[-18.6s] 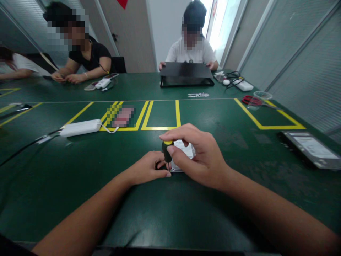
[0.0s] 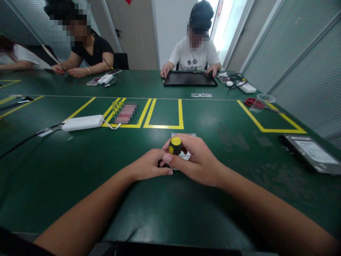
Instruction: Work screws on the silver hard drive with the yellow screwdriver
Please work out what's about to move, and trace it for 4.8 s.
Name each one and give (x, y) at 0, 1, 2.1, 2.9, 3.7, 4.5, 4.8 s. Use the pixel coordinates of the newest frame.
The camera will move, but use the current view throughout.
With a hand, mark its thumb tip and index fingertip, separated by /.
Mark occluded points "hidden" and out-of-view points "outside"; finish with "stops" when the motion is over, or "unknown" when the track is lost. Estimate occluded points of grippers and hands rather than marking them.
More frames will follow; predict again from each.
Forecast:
yellow and black screwdriver: (174, 150) (217, 148) (215, 150) (212, 148) stops
left hand: (173, 172)/(172, 165) (164, 170)/(169, 169) (190, 176)/(193, 167) (198, 175)/(197, 165) (194, 175)/(194, 164) (200, 176)/(199, 153) (199, 175)/(198, 152)
right hand: (163, 159)/(166, 156) (221, 152)/(209, 143) (221, 152)/(209, 146) (224, 152)/(213, 140) (285, 149)/(285, 154) (290, 147)/(292, 154) (290, 147)/(291, 151)

